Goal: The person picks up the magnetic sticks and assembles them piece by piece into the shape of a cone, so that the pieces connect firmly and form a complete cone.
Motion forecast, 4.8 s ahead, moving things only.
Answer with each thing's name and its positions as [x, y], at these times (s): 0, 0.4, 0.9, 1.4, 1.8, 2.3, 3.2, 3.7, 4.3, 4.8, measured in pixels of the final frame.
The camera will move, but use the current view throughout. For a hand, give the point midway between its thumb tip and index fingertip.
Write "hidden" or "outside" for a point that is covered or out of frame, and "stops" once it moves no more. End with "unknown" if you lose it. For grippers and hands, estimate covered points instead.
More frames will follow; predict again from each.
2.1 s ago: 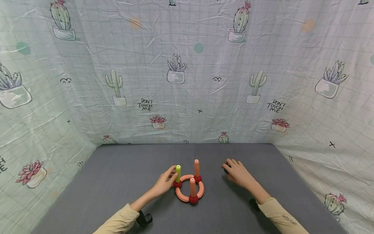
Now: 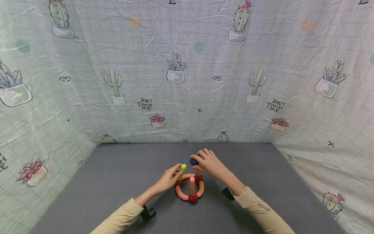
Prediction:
left hand: [183, 169] [185, 170] [185, 171] [185, 171] [185, 171] [184, 172] [185, 172] [185, 172] [186, 160] [188, 162]
right hand: [191, 164] [187, 165] [185, 167] [186, 166] [192, 163] [195, 162] [193, 168] [192, 170] [196, 169] [193, 179]

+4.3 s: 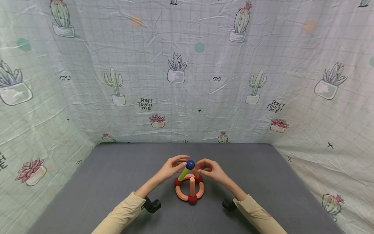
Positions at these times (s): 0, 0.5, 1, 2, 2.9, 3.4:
right hand: [196, 169] [193, 180] [189, 188] [189, 184] stops

